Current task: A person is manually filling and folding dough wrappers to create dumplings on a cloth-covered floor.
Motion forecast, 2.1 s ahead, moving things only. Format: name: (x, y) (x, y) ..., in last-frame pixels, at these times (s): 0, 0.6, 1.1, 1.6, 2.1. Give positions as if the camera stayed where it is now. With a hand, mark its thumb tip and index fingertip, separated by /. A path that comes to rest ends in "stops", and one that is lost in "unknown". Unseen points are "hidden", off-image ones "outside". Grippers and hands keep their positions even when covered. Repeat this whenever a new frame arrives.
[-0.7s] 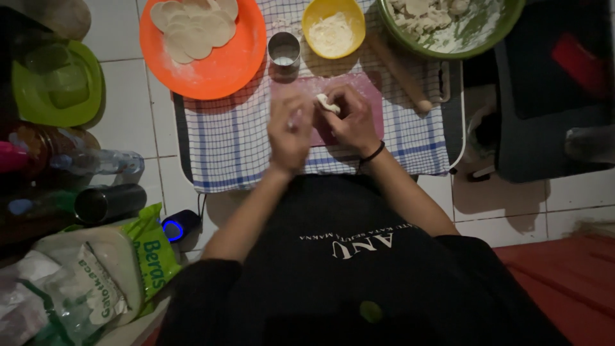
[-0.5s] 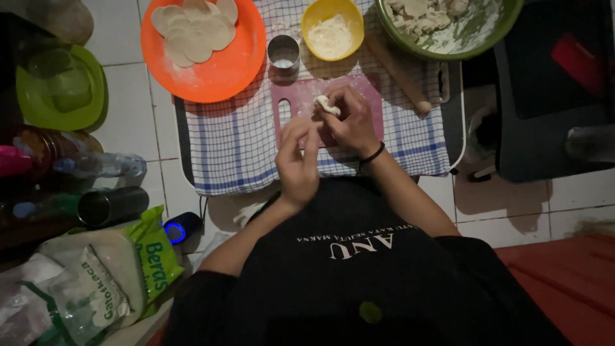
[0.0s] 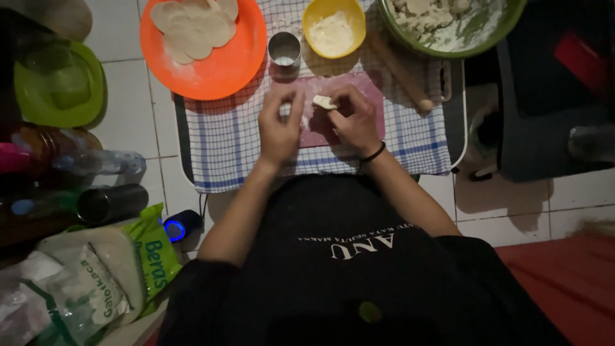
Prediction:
small white dough piece: (325, 102) (317, 101) (307, 95) (305, 92) (308, 97)
left hand: (303, 96)/(305, 94) (323, 109)/(319, 95) (316, 98)/(312, 90) stops
right hand: (329, 109)/(331, 104) (324, 107)/(323, 98) (320, 105)/(320, 102) (329, 91)/(330, 86) (345, 76)/(353, 62)

